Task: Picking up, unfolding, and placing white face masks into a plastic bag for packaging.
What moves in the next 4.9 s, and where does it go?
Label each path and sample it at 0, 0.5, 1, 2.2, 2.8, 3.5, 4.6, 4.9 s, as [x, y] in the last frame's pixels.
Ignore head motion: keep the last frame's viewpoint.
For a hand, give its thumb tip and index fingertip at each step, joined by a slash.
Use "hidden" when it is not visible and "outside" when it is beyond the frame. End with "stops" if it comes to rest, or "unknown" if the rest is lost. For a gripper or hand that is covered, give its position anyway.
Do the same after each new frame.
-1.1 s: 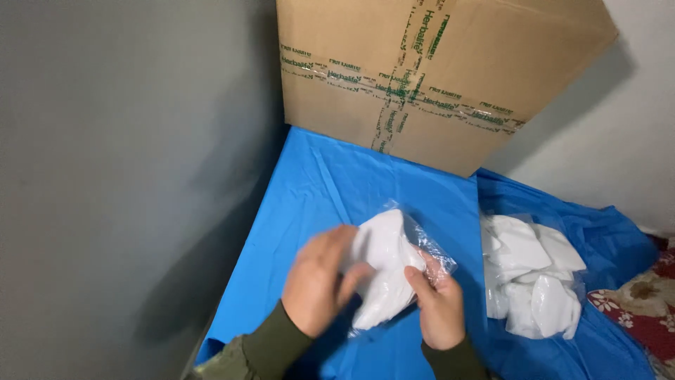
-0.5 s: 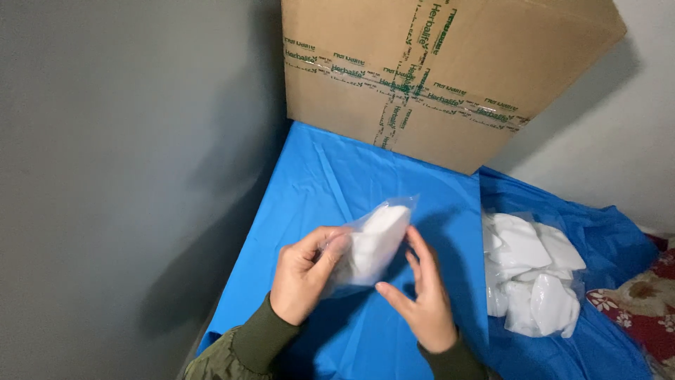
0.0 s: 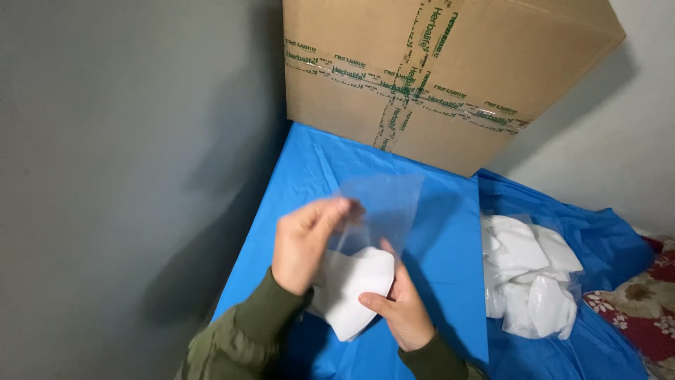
clear plastic bag: [378, 214] [328, 176] stops
stack of white face masks: [353, 290] [413, 290] [437, 236] [443, 233] stops
white face mask: hidden hidden hidden hidden hidden [447, 217] [375, 256] [376, 254]
left hand: [343, 203]/[357, 208] [315, 152]/[280, 124] [351, 266]/[356, 249] [347, 264]/[353, 251] [347, 264]/[354, 253] [352, 266]/[356, 249] [324, 258]/[324, 250] [322, 254]/[323, 251]
right hand: [361, 294]/[383, 242] [434, 290]/[457, 254] [456, 238]/[470, 213] [461, 231]/[477, 217] [460, 234]/[474, 222] [456, 240]/[463, 238] [388, 279]/[394, 258] [387, 283]/[395, 259]

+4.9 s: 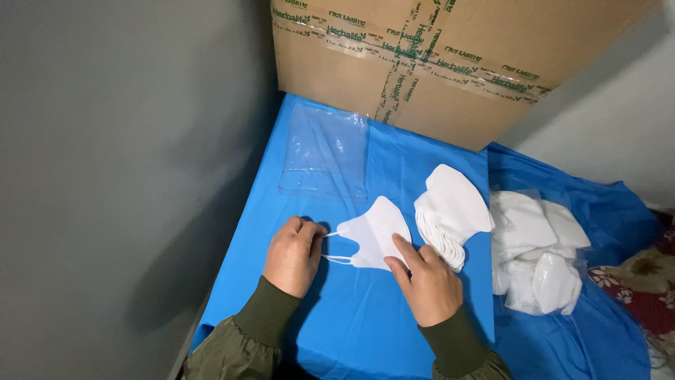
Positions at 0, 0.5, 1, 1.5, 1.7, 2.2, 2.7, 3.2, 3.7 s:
white face mask: hidden hidden [457, 195] [457, 195] [456, 195] [451, 200] [385, 228] [378, 235] [375, 235]
left hand: [319, 235]/[321, 232] [333, 235]/[327, 226] [330, 233]/[326, 227] [329, 233]/[327, 228] [329, 234]/[327, 228] [332, 235]/[330, 227] [337, 239]/[337, 211] [331, 245]/[335, 224] [325, 236]/[329, 224]
right hand: [389, 263]/[396, 238] [465, 223]/[494, 201] [455, 220]/[491, 191] [456, 220]/[489, 190] [456, 219]/[489, 190] [468, 214]/[477, 205] [416, 252]/[425, 212] [403, 253]/[404, 228] [402, 254]/[400, 233]

